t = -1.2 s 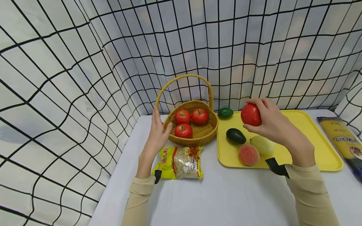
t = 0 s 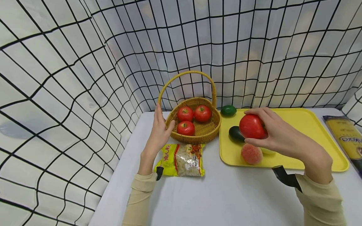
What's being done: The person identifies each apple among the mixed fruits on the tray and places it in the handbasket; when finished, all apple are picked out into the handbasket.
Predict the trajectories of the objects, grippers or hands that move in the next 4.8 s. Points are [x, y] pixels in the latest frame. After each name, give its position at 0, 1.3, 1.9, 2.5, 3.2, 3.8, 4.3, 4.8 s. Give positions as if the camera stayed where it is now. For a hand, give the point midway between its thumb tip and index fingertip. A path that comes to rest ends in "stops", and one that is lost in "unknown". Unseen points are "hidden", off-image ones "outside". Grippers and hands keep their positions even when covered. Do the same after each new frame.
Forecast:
red apple: [252, 127] [212, 116] [204, 117] [193, 99] [197, 112] [198, 112] [202, 112] [202, 112]
red apple: [203, 114] [203, 114] [203, 114] [203, 114] [205, 125] stops
right hand: [237, 127] [200, 117] [191, 118] [182, 101] [187, 112] [186, 109] [220, 110] [271, 112]

